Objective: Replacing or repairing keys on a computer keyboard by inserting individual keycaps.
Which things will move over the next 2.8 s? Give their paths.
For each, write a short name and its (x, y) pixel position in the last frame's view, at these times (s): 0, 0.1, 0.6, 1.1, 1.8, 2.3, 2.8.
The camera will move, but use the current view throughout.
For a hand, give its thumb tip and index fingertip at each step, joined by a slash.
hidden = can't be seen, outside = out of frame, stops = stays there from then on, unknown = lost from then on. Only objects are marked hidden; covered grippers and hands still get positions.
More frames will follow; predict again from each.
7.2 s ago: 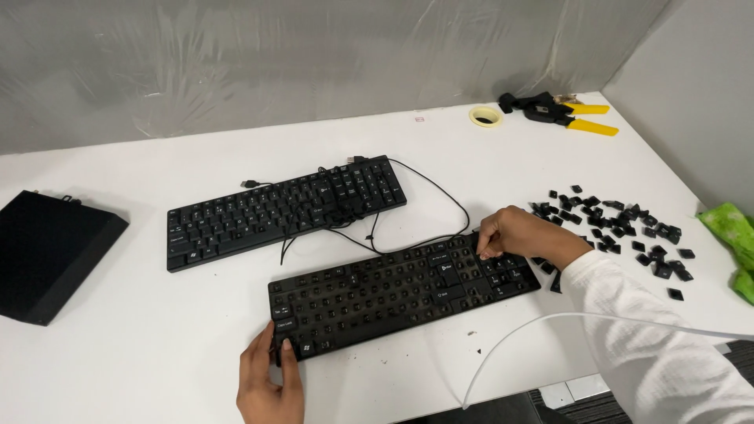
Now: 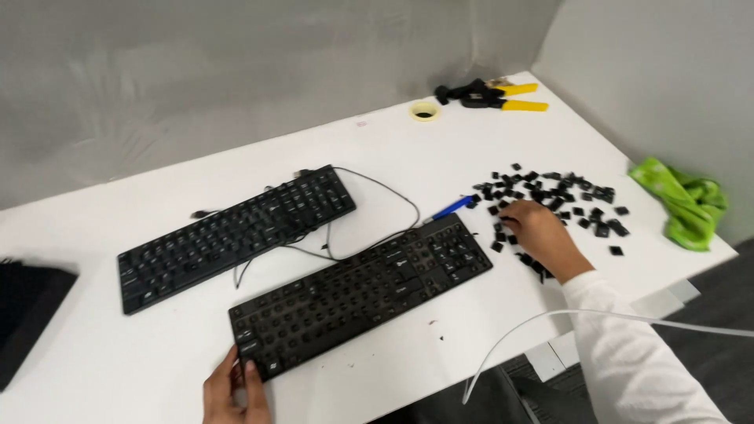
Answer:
small black keycap: (504, 219) (507, 219) (392, 341) (396, 328) (458, 262) (461, 265) (462, 270)
right hand: (505, 223)/(504, 215) (507, 223)/(507, 215) (409, 352)/(400, 335) (407, 344)/(399, 327) (463, 270)/(459, 263) (466, 271)/(459, 262) (463, 269)/(461, 270)

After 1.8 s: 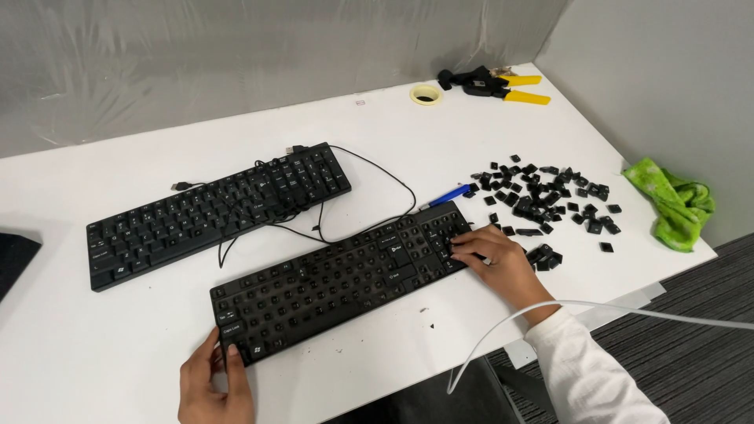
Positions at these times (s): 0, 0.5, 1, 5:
right hand: (457, 257)/(453, 250) (460, 258)/(453, 249) (456, 256)/(455, 257) (534, 274)/(537, 256)

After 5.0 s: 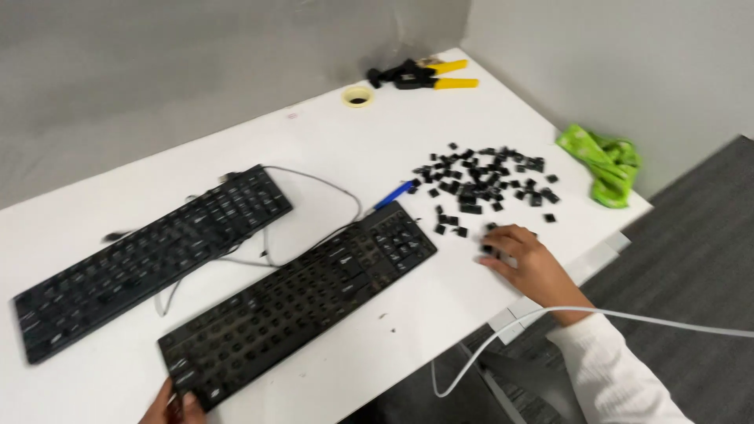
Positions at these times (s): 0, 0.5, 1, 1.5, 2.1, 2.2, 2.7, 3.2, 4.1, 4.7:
small black keycap: (487, 247) (384, 309) (315, 379) (339, 357) (480, 231) (494, 230) hidden hidden hidden hidden
long black keycap: hidden hidden hidden (457, 235) (457, 235) (457, 235) (455, 232) (423, 236) (438, 231) (429, 242)
right hand: (484, 259)/(485, 241) (396, 320)/(393, 307) (336, 402)/(324, 390) (354, 368)/(353, 351) (468, 233)/(463, 224) (485, 230)/(482, 221) (453, 239)/(457, 226) (436, 248)/(426, 239) (446, 244)/(439, 231) (431, 247)/(435, 231)

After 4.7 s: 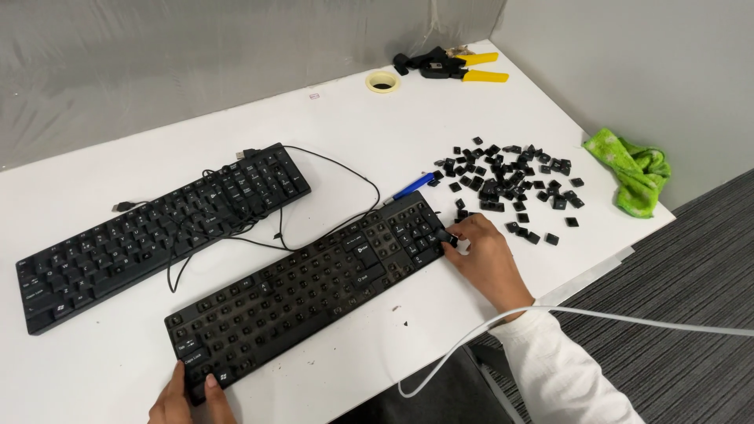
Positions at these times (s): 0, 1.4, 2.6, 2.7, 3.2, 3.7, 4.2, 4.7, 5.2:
left hand: (206, 377)/(176, 369) (208, 377)/(176, 369) (196, 382)/(172, 373) (201, 382)/(178, 369) (208, 382)/(183, 370) (205, 391)/(174, 380) (205, 388)/(175, 378) (206, 387)/(174, 378) (210, 392)/(176, 381)
right hand: (446, 244)/(450, 227) (453, 238)/(455, 222) (454, 252)/(446, 238) (453, 251)/(448, 238) (449, 250)/(444, 238) (448, 255)/(440, 244) (459, 252)/(451, 245) (450, 253)/(448, 246) (453, 252)/(442, 246)

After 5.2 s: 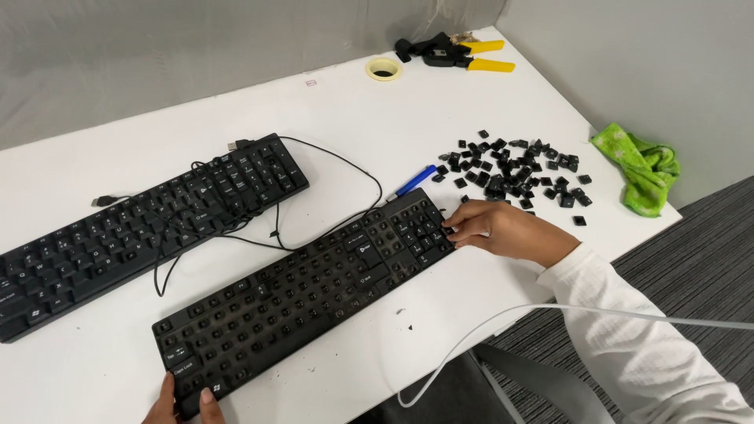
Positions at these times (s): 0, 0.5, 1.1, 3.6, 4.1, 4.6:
small black keycap: hidden hidden hidden (571, 176) (567, 181) (542, 204)
right hand: (459, 247)/(447, 241) (460, 246)/(451, 236) (460, 244)/(452, 232) (546, 203)/(550, 188) (568, 189)/(566, 176) (542, 217)/(541, 202)

